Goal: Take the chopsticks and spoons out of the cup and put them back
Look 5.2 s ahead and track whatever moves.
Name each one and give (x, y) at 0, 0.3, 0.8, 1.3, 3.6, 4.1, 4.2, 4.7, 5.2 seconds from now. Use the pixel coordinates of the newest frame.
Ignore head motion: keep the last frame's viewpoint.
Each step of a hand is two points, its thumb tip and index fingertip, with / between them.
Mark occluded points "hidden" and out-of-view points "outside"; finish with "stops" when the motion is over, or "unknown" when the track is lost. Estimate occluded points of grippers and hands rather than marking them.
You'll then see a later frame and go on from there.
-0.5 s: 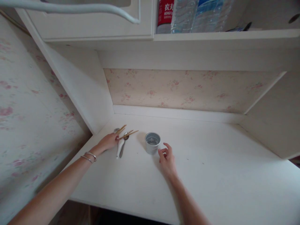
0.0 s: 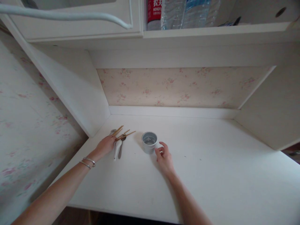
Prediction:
dark brown wooden chopstick: (114, 134) (118, 126) (147, 119) (149, 128) stops
brown wooden chopstick: (124, 136) (124, 136) (124, 136) (124, 136) (114, 138) (117, 128) (117, 124) (151, 111) (153, 127)
left hand: (116, 141)/(119, 140) (117, 130)/(118, 129) (149, 121)/(147, 120) (149, 130)/(149, 131) (151, 152)/(148, 140) unknown
right hand: (157, 149)/(159, 143) (157, 148)/(159, 143) (158, 148)/(159, 143) (157, 147)/(158, 144) (121, 138)/(122, 139) (124, 131)/(121, 128) (123, 128)/(120, 124) (150, 112)/(157, 109) (153, 124)/(152, 125)

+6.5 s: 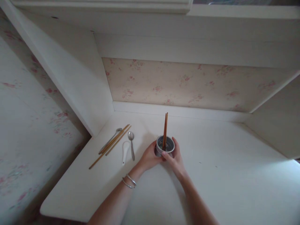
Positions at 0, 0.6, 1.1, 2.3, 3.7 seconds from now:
light bamboo chopstick: (114, 139) (114, 139) hidden (117, 129) (163, 131)
left hand: (169, 158)/(166, 141) (159, 162)/(158, 144) (117, 141)/(113, 144) (115, 135)/(113, 136) (169, 131)/(167, 134)
right hand: (163, 150)/(171, 137) (160, 153)/(166, 140) stops

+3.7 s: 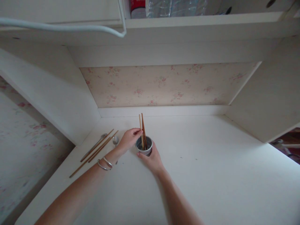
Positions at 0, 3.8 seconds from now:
light bamboo chopstick: (104, 146) (132, 123)
right hand: (139, 154)/(146, 138) (127, 125)/(128, 128)

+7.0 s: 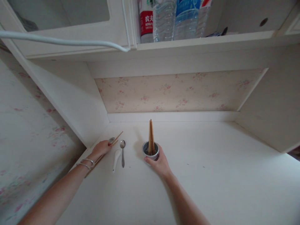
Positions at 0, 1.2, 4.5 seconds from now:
light bamboo chopstick: (109, 147) (144, 125) (148, 137)
long bamboo chopstick: (99, 159) (99, 159) (158, 126)
left hand: (112, 145)/(111, 147) (146, 127)/(145, 127) (149, 156)/(150, 143)
right hand: (146, 159)/(153, 143) (145, 159)/(152, 143) (146, 138)/(160, 126)

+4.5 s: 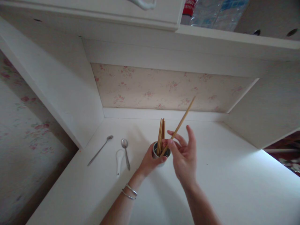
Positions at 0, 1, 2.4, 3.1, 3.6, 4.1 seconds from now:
long bamboo chopstick: (179, 126) (167, 136) (170, 134) stops
long thin metal spoon: (101, 149) (101, 149) (101, 149) (104, 147) (102, 141) (149, 130)
left hand: (166, 158)/(162, 143) (167, 158)/(161, 142) (164, 157)/(160, 141) (114, 142)/(112, 143) (106, 138)/(105, 141) (150, 125)/(146, 127)
right hand: (171, 141)/(184, 127) (166, 141)/(163, 142) (162, 160)/(165, 143) stops

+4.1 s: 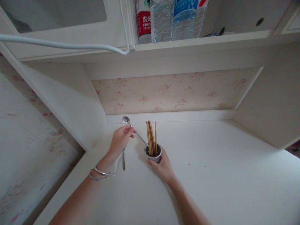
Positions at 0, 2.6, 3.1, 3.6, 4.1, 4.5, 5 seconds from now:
long thin metal spoon: (136, 133) (146, 144) stops
short metal spoon: (123, 157) (140, 140) (156, 148) stops
white ceramic soup spoon: (116, 166) (116, 166) (116, 166) (116, 166) (116, 166) (116, 163) (120, 150)
right hand: (148, 161)/(155, 144) (139, 138)/(140, 141) (155, 144)/(159, 144) (147, 161)/(154, 145) stops

